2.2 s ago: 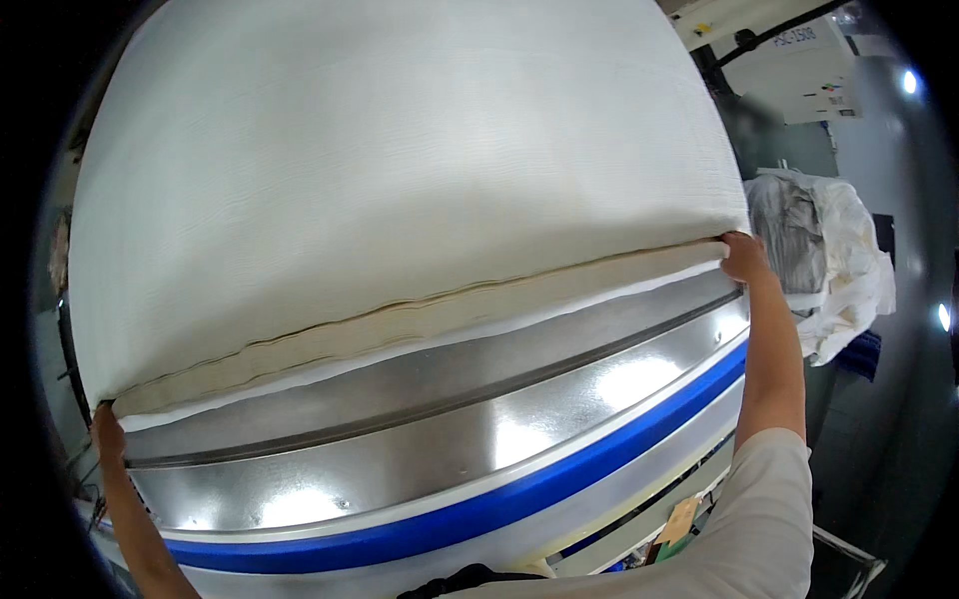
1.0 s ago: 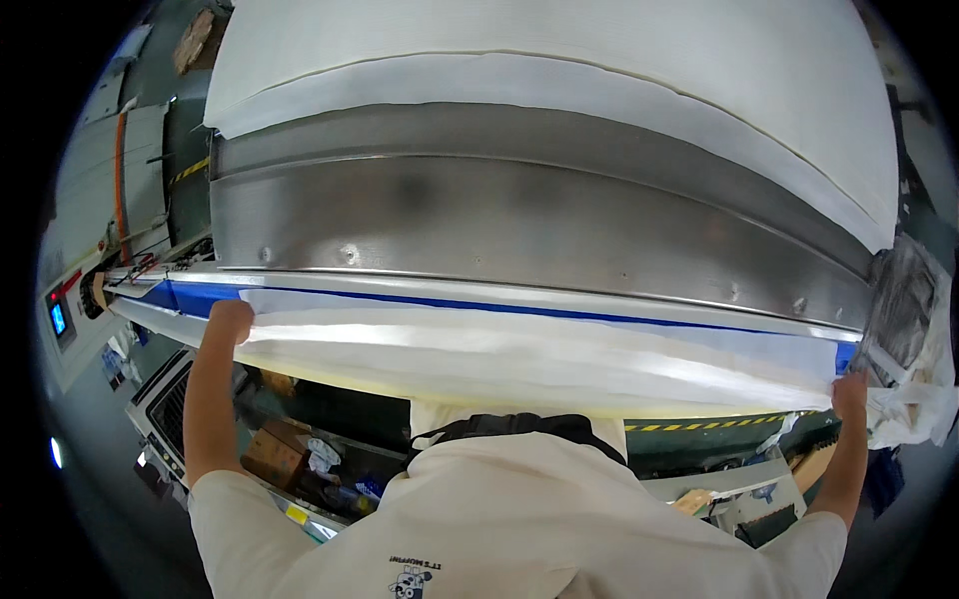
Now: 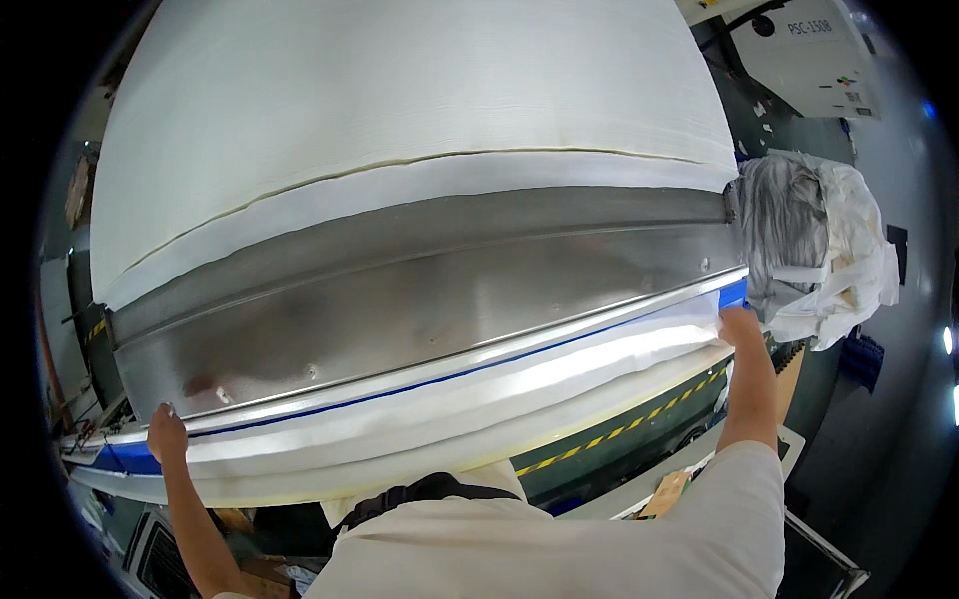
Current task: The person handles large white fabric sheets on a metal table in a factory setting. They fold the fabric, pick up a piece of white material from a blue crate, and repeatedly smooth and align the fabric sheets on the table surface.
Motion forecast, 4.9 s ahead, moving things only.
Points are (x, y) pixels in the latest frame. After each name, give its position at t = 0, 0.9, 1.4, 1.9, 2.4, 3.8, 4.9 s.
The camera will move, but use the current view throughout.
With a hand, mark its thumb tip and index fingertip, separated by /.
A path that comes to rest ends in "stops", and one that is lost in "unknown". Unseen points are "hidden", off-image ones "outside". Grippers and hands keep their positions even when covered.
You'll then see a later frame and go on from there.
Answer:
bunch of white fabric strips: (472, 395) (305, 448) (305, 448) (305, 448) (305, 448) hidden hidden
bunch of white fabric strips: hidden hidden hidden hidden (250, 218) (342, 219) (400, 235)
left hand: (170, 415)/(166, 409) (165, 314)/(152, 308) (170, 308)/(155, 301) (169, 311)/(154, 304) (122, 289)/(106, 273) (128, 314)/(130, 292) (95, 329)/(101, 315)
right hand: (721, 330)/(723, 320) (575, 237)/(579, 232) (136, 258)/(143, 250) (122, 248)/(130, 237) (122, 242)/(130, 235) (388, 154)/(424, 171) (748, 188)/(742, 179)

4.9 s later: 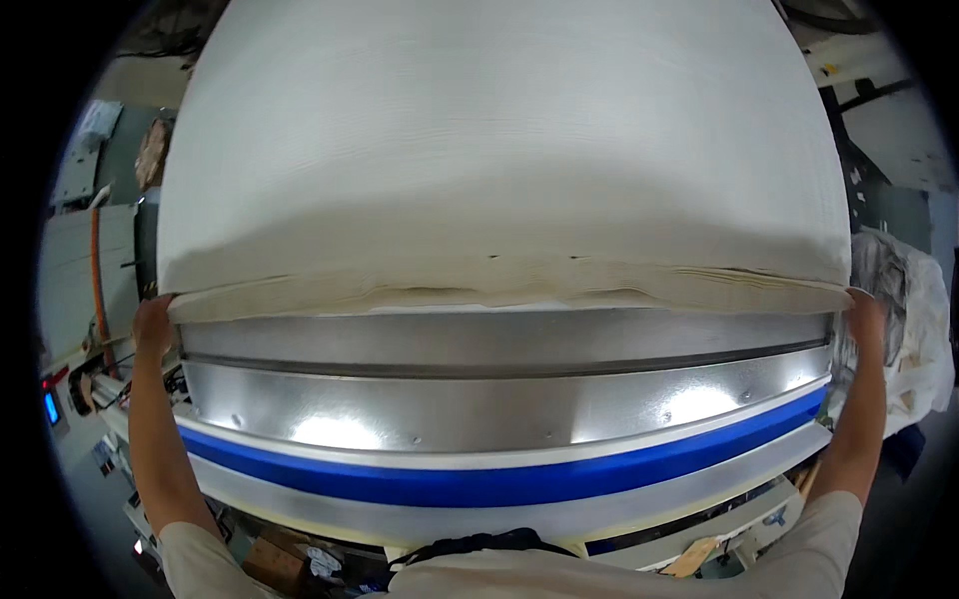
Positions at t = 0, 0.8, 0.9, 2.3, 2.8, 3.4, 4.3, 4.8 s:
bunch of white fabric strips: (509, 288) (497, 472) (500, 471) (549, 448) stops
bunch of white fabric strips: hidden hidden hidden hidden hidden hidden (240, 288) (340, 295)
left hand: (152, 326)/(160, 312) (228, 480)/(229, 477) (229, 480)/(230, 477) (205, 403)/(207, 392) (245, 334)/(228, 322) (254, 336)/(233, 319) (195, 305)/(180, 288) (198, 333)/(191, 305)
right hand: (848, 294)/(844, 281) (813, 428)/(815, 429) (813, 427)/(815, 428) (802, 403)/(809, 394) (697, 349)/(703, 345) (192, 266)/(202, 257) (190, 253)/(198, 245) (249, 285)/(271, 282)

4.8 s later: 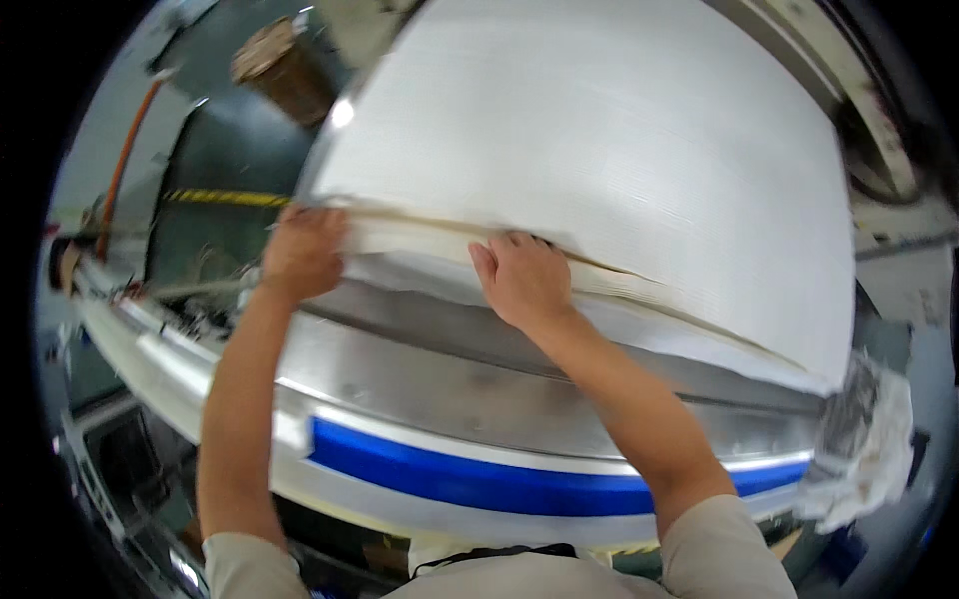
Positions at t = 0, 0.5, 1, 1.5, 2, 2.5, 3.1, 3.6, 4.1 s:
bunch of white fabric strips: (581, 297) (607, 312) (556, 294) (553, 276) (539, 262) (487, 257) (577, 289) (616, 322) (616, 336)
left hand: (330, 260)/(337, 225) (306, 233)/(316, 221) (323, 239)/(319, 211) (352, 237)/(354, 201) (357, 237)/(360, 209) (353, 242)/(358, 217) (351, 258)/(355, 240) (331, 258)/(344, 229) (281, 233)/(287, 225)
right hand: (483, 245)/(499, 254) (778, 341)/(775, 358) (804, 366)/(802, 368) (767, 335)/(762, 333) (626, 277)/(626, 273) (467, 250)/(485, 244) (416, 253)/(426, 237) (708, 316)/(707, 339) (805, 369)/(803, 372)

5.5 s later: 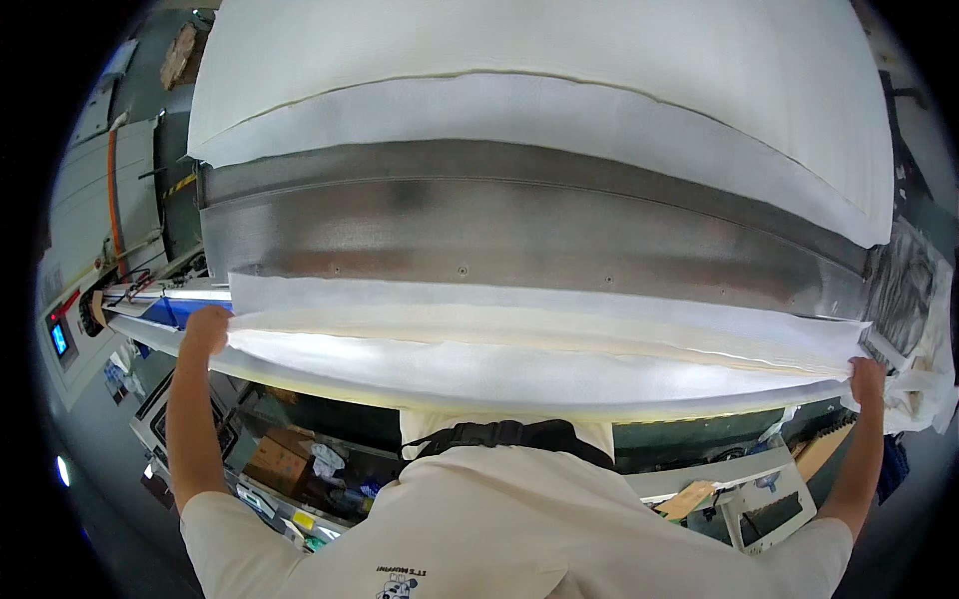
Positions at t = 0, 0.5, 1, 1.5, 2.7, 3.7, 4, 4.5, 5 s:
bunch of white fabric strips: (532, 341) (471, 355) (524, 356) (441, 344) (441, 344) (441, 344) hidden hidden hidden
bunch of white fabric strips: hidden hidden hidden hidden (296, 119) (357, 116) (434, 113) (622, 142) (631, 140)
left hand: (217, 332)/(224, 321) (225, 339)/(222, 334) (214, 311)/(212, 308) (224, 280)/(218, 269) (270, 180)/(251, 166) (234, 173)/(224, 155) (227, 176)/(230, 148) (204, 171)/(208, 166) (179, 197)/(182, 188)
right hand: (856, 367)/(852, 364) (832, 388)/(832, 387) (780, 390)/(781, 367) (762, 343)/(773, 337) (234, 101)/(244, 95) (251, 123)/(266, 119) (571, 86)/(592, 106) (837, 195)/(839, 210) (861, 239)/(861, 230)

